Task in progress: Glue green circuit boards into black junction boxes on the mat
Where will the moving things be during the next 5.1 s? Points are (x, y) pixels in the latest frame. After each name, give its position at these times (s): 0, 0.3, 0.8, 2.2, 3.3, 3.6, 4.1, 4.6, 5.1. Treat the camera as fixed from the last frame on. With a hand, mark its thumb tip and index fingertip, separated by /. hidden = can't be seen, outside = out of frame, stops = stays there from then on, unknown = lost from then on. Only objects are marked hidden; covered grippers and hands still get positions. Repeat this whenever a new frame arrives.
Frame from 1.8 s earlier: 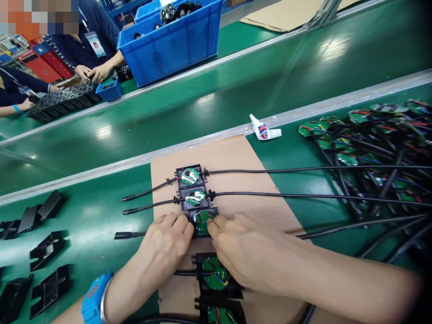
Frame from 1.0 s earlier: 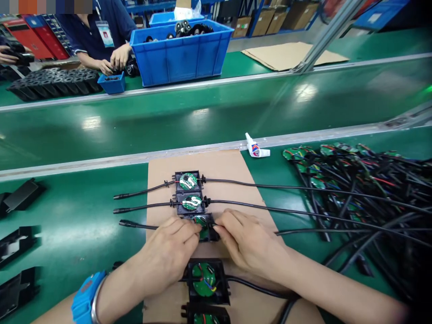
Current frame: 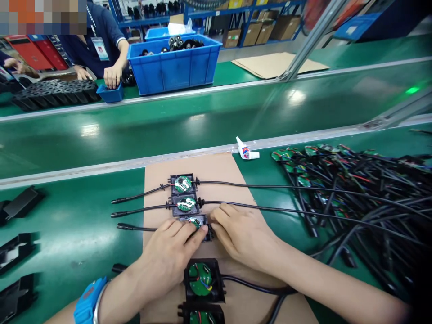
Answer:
black junction box with circuit board and cables: (195, 227) (196, 226) (196, 239) (194, 243) stops
left hand: (179, 248)/(206, 228) (189, 248)/(207, 230) (178, 242)/(198, 230) (168, 202)/(169, 204) (161, 219)/(178, 200) (172, 216)/(178, 203) (179, 220)/(187, 218) (171, 223)/(189, 217) (172, 223)/(195, 210)
right hand: (216, 223)/(215, 225) (220, 227)/(213, 233) (222, 225)/(216, 233) (196, 207)/(190, 207) (195, 211)/(189, 208) (194, 213)/(189, 213) (209, 219)/(208, 221) (204, 203)/(208, 217) (210, 210)/(216, 224)

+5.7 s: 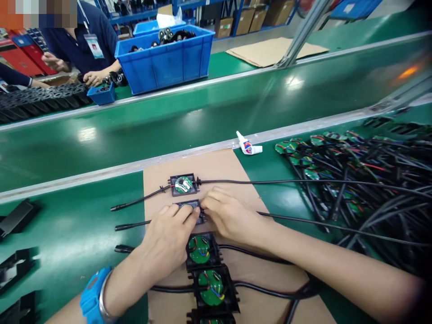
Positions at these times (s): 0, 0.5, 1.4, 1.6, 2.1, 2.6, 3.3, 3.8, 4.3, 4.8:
black junction box with circuit board and cables: (190, 212) (184, 216) (184, 215) (188, 221) stops
left hand: (178, 231)/(198, 211) (178, 227)/(181, 205) (173, 230)/(178, 205) (166, 206)/(166, 190) (158, 183)/(161, 184) (170, 184)/(171, 184) (164, 186)/(167, 189) (166, 186)/(165, 190) (163, 200)/(177, 185) (178, 193)/(184, 190)
right hand: (211, 209)/(205, 215) (190, 216)/(190, 216) (174, 232)/(182, 233) (201, 194)/(193, 190) (208, 190)/(208, 196) (201, 189)/(199, 191) (192, 188)/(185, 188) (194, 188)/(194, 192) (193, 191)/(188, 190) (207, 189)/(200, 189)

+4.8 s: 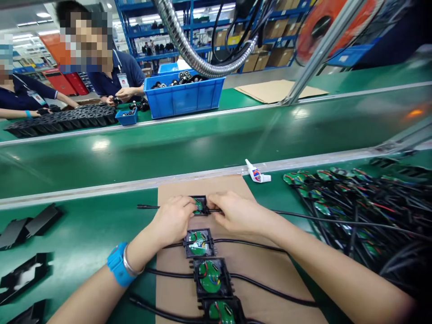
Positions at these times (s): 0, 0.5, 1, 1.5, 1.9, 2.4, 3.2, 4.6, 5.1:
bundle of cabled junction boxes: hidden hidden hidden hidden hidden hidden hidden (176, 165) (146, 148)
left hand: (191, 213)/(195, 210) (192, 214)/(194, 213) (189, 215)/(203, 208) (189, 216)/(203, 204) (185, 206)/(194, 198) (177, 206)/(181, 208) outside/(183, 262) (132, 163)/(135, 163) (130, 168)/(127, 160)
right hand: (219, 212)/(212, 211) (211, 204)/(214, 213) (212, 204)/(213, 209) (212, 201)/(209, 205) (212, 202)/(206, 203) (194, 211)/(195, 210) (234, 305)/(215, 257) (299, 133)/(295, 128) (198, 131)/(203, 131)

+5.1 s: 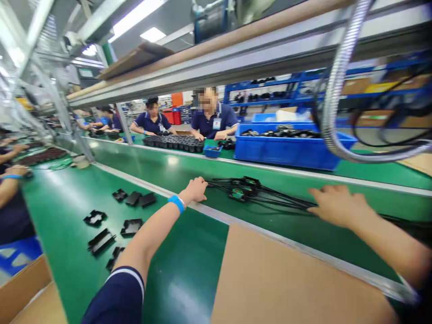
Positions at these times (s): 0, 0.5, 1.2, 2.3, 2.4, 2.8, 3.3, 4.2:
bundle of cabled junction boxes: (243, 189) (192, 177) stops
black plastic box shell: (134, 198) (134, 198) (134, 198) (134, 198) (134, 198) (130, 196) (133, 199) (280, 277)
black plastic box shell: (148, 200) (142, 200) (125, 228) (141, 219) (142, 220) (145, 220) (145, 226) outside
black plastic box shell: (132, 228) (132, 228) (126, 245) (136, 234) (135, 234) (140, 235) (146, 242) outside
black plastic box shell: (117, 258) (117, 258) (117, 258) (136, 258) (137, 259) (144, 256) (142, 262) outside
black plastic box shell: (101, 241) (101, 241) (94, 257) (135, 295) (140, 283) (144, 284) (144, 294) outside
left hand: (207, 193)/(206, 186) (115, 257)/(115, 233) (97, 276)/(108, 264) (114, 319)/(131, 310) (123, 308)/(137, 300) (129, 199)/(129, 194) (133, 200)/(133, 195) (287, 264)/(282, 256)
right hand: (299, 192)/(306, 195) (140, 208)/(140, 198) (124, 232)/(127, 234) (132, 251)/(132, 246) (132, 250)/(133, 248) (140, 233)/(141, 227) (145, 288)/(139, 253) outside

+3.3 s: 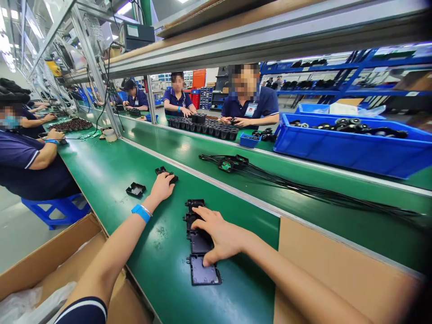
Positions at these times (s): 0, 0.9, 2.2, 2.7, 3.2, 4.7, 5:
black plastic box shell: (171, 179) (354, 280) hidden hidden (367, 296) stops
black plastic box shell: (195, 207) outside hidden hidden hidden outside outside
black plastic box shell: (196, 222) outside hidden hidden hidden outside outside
black plastic box shell: (200, 241) outside hidden hidden hidden outside outside
black plastic box shell: (205, 270) outside hidden hidden hidden outside outside
left hand: (175, 180)/(174, 175) (383, 276)/(368, 265) unknown
right hand: (208, 266)/(192, 231) outside unknown

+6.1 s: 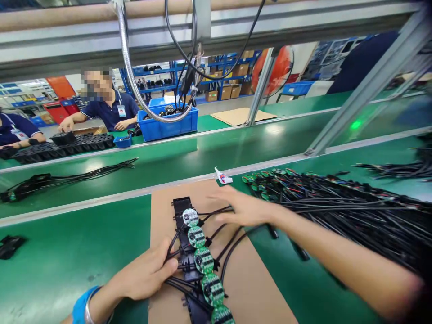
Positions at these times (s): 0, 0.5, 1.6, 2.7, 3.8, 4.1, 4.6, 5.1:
round green circuit board with cables: (190, 217) (187, 201) (183, 201) stops
round green circuit board with cables: (196, 237) (196, 237) (190, 227) (186, 217) stops
round green circuit board with cables: (204, 261) (204, 261) (204, 261) (201, 258) (190, 236) stops
round green circuit board with cables: (213, 289) (213, 289) (213, 289) (213, 289) (218, 304) (214, 290) (195, 261) (195, 261)
round green circuit board with cables: (222, 317) (222, 317) (222, 317) (222, 317) (222, 317) (222, 317) (222, 317) (204, 310)
left hand: (176, 262)/(180, 254) (165, 210)/(164, 220) (168, 226)/(171, 227) (175, 250)/(177, 243) (188, 294)/(191, 293) (183, 282)/(184, 286) (171, 267)/(173, 269) (152, 316)/(155, 321)
right hand: (224, 222)/(214, 201) (190, 208)/(191, 201) (198, 229)/(195, 221) (202, 254)/(202, 242) (222, 315)/(217, 297) (219, 299)/(218, 279) (216, 260)/(209, 258) (224, 281)/(234, 292)

